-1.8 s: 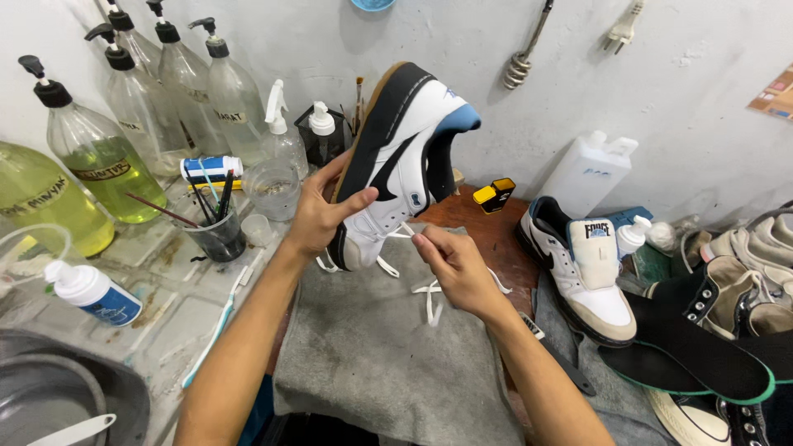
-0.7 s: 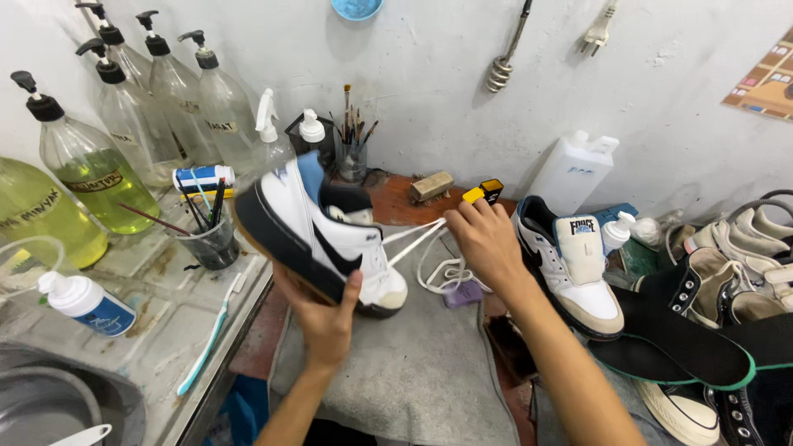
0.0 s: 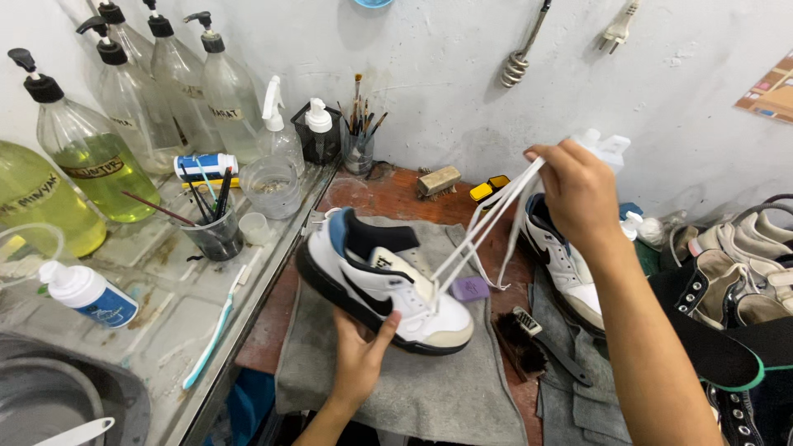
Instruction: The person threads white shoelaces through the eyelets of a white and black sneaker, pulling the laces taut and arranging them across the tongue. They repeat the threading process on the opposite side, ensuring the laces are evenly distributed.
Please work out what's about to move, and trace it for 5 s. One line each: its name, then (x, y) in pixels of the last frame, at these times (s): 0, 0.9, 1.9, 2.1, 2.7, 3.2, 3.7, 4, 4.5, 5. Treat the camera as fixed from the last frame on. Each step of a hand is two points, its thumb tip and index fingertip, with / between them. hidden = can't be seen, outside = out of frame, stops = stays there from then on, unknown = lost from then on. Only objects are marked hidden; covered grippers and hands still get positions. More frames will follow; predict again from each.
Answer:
white and black sneaker: (382, 285) (375, 310) (375, 310) (375, 310) (375, 310) (375, 308) (405, 297) (410, 309) (414, 300) (411, 300)
white shoelace: (489, 223) (478, 220) (452, 213) (457, 213) (466, 241) (448, 272) (497, 313) (498, 318) (471, 311) (465, 310)
left hand: (395, 316)/(357, 282) (361, 334)/(366, 332) (483, 185)/(494, 186) (479, 182)/(492, 188) (523, 188)/(534, 186) (362, 278)/(367, 272) (437, 276)/(440, 281) (445, 293)/(460, 290) (414, 319)/(419, 309) (399, 362)/(408, 341)
right hand: (534, 157)/(529, 152) (518, 150)/(512, 155) (520, 202)/(515, 199) (506, 214)/(504, 213) (431, 282)/(432, 264) (461, 251)/(448, 261) (593, 277)/(564, 293) (553, 279)/(526, 280) (449, 331)/(447, 315) (438, 319)/(434, 327)

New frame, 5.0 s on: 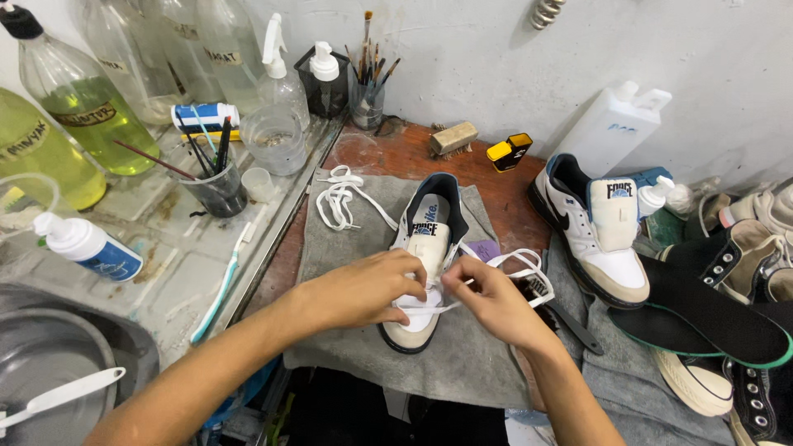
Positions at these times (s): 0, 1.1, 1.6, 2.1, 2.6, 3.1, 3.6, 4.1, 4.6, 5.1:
white shoelace: (477, 275) (500, 178) (463, 225) (439, 244) (453, 261) (449, 265) (451, 276) (445, 268) stops
left hand: (406, 325)/(417, 305) (524, 98)/(534, 65) (491, 184)/(486, 136) (472, 208)/(472, 172) (459, 241)/(466, 201) (442, 223)/(459, 224) (457, 238)/(484, 219) (462, 245)/(468, 229) (464, 221)/(479, 205) (461, 231)/(475, 220)
right hand: (448, 283)/(443, 291) (587, 141)/(581, 130) (477, 186)/(476, 173) (443, 245)/(465, 204) (485, 226)/(477, 228) (459, 238)/(444, 259) (456, 237)/(445, 266) (439, 260)/(417, 291) (452, 252)/(484, 198) (500, 220)/(502, 204)

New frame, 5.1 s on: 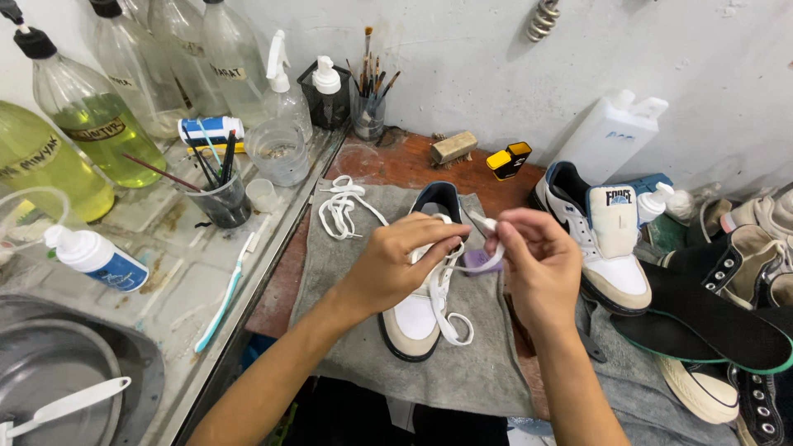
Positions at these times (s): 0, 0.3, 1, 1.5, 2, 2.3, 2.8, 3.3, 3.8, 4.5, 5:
white and black sneaker: (419, 280) (419, 280) (419, 280) (419, 280) (419, 280) (419, 280) (419, 280) (419, 280) (419, 280) (423, 272) (444, 260)
white shoelace: (444, 282) (444, 275) (443, 281) (447, 285) (447, 282) (444, 277) (447, 274) (446, 278) (448, 282) (441, 282) (474, 286)
left hand: (460, 240)/(474, 230) (453, 258)/(473, 255) (435, 250)/(457, 250) (442, 263)/(465, 266) (455, 259)/(449, 246) (454, 233)/(448, 237) (467, 228)/(471, 212) (473, 230)/(475, 222) (471, 241)/(479, 237) (411, 203)/(409, 213) (428, 225)/(427, 214)
right hand: (499, 229)/(501, 213) (478, 235)/(475, 217) (473, 240)/(481, 225) (475, 236)/(484, 225) (474, 236)/(483, 220) (477, 239)/(489, 223) (472, 247)/(484, 233) (472, 236)/(488, 222) (483, 227)/(483, 220) (477, 232)/(474, 226) (511, 228)/(508, 219)

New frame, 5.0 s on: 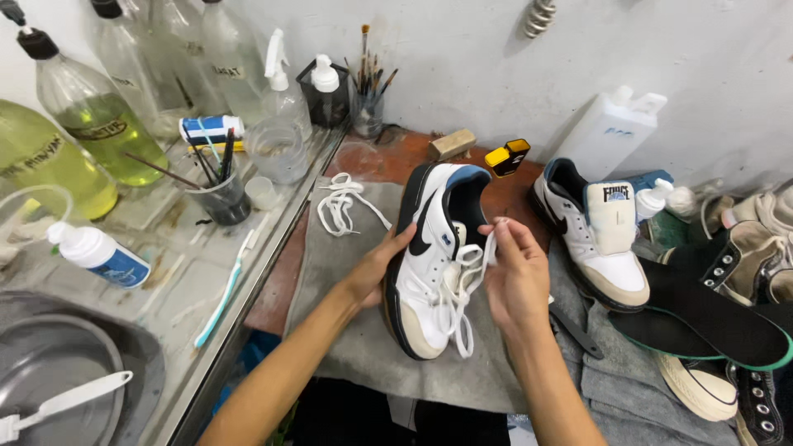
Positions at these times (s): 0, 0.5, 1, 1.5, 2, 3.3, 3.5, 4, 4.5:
white and black sneaker: (434, 260) (397, 138) (291, 61) (183, 73) (137, 73) (224, 69) (281, 80) (388, 106) (419, 112)
white shoelace: (465, 285) (458, 289) (435, 237) (442, 209) (417, 191) (465, 276) (448, 312) (404, 300) hidden
left hand: (417, 226)/(417, 215) (382, 152)/(366, 97) (280, 78)/outside (153, 50)/(148, 30) (80, 15)/outside (164, 46)/(187, 14) (217, 45)/(252, 31) (354, 82)/(378, 80) (397, 73)/(400, 83)
right hand: (499, 226)/(496, 217) (579, 263)/(575, 262) (596, 281)/(596, 285) (665, 273)/(669, 270) (664, 261)/(663, 255) outside (679, 313)/(681, 304) (526, 441)/(517, 432) unknown

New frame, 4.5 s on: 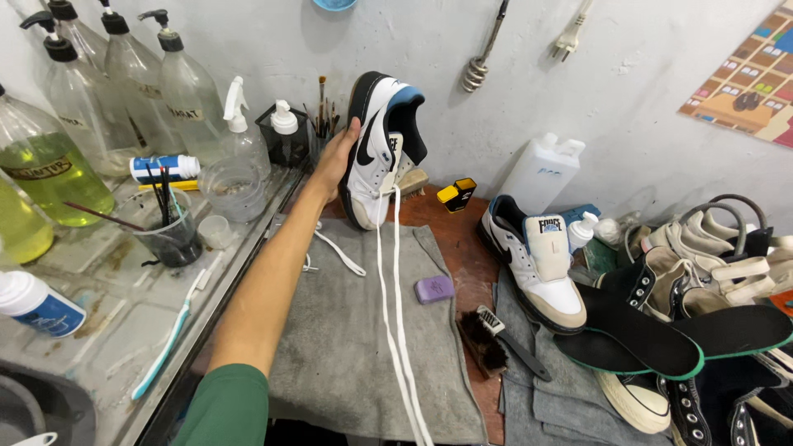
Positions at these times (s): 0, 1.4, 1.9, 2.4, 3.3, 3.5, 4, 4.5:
white and black sneaker: (380, 149) (359, 283) (361, 280) (351, 284) stops
white shoelace: hidden (401, 308) (404, 305) (400, 294) (389, 212) (413, 212) (408, 290) (435, 278)
left hand: (360, 113)/(363, 122) (347, 301)/(364, 291) (364, 272)/(367, 267) (385, 254)/(390, 238) (415, 97)/(418, 75) (429, 129)/(434, 108) (438, 224)/(463, 206) (412, 315)/(424, 305)

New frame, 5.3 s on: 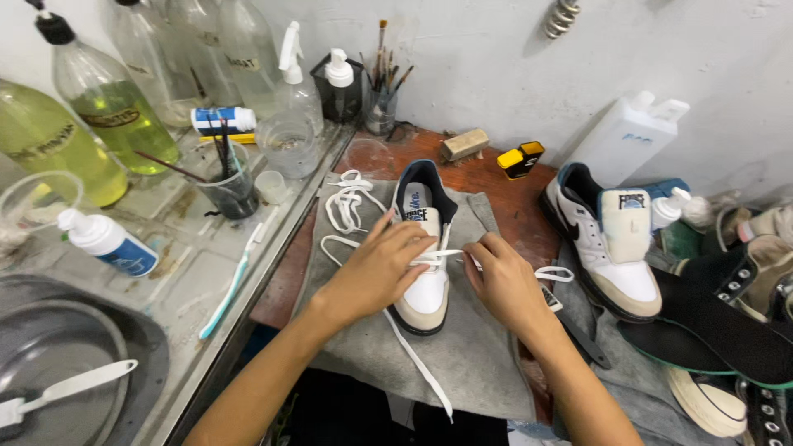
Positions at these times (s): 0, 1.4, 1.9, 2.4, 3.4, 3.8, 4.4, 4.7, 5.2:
white shoelace: (434, 260) (441, 267) (445, 267) (461, 274) (443, 279) (421, 271) (429, 270) (413, 257) (412, 254)
left hand: (424, 269)/(432, 246) (471, 257)/(480, 243) (440, 241)/(450, 233) (454, 259)/(464, 241) (431, 256)/(435, 250) (400, 219)/(403, 218) (427, 255)/(432, 242) (396, 180)/(400, 177) (412, 202)/(408, 204)
right hand: (468, 263)/(466, 255) (487, 240)/(485, 234) (473, 233)/(472, 226) (479, 237)/(479, 234) (445, 253)/(450, 242) (449, 249)/(444, 245) (453, 271)/(458, 265) (453, 270)/(458, 268) (448, 262)/(448, 254)

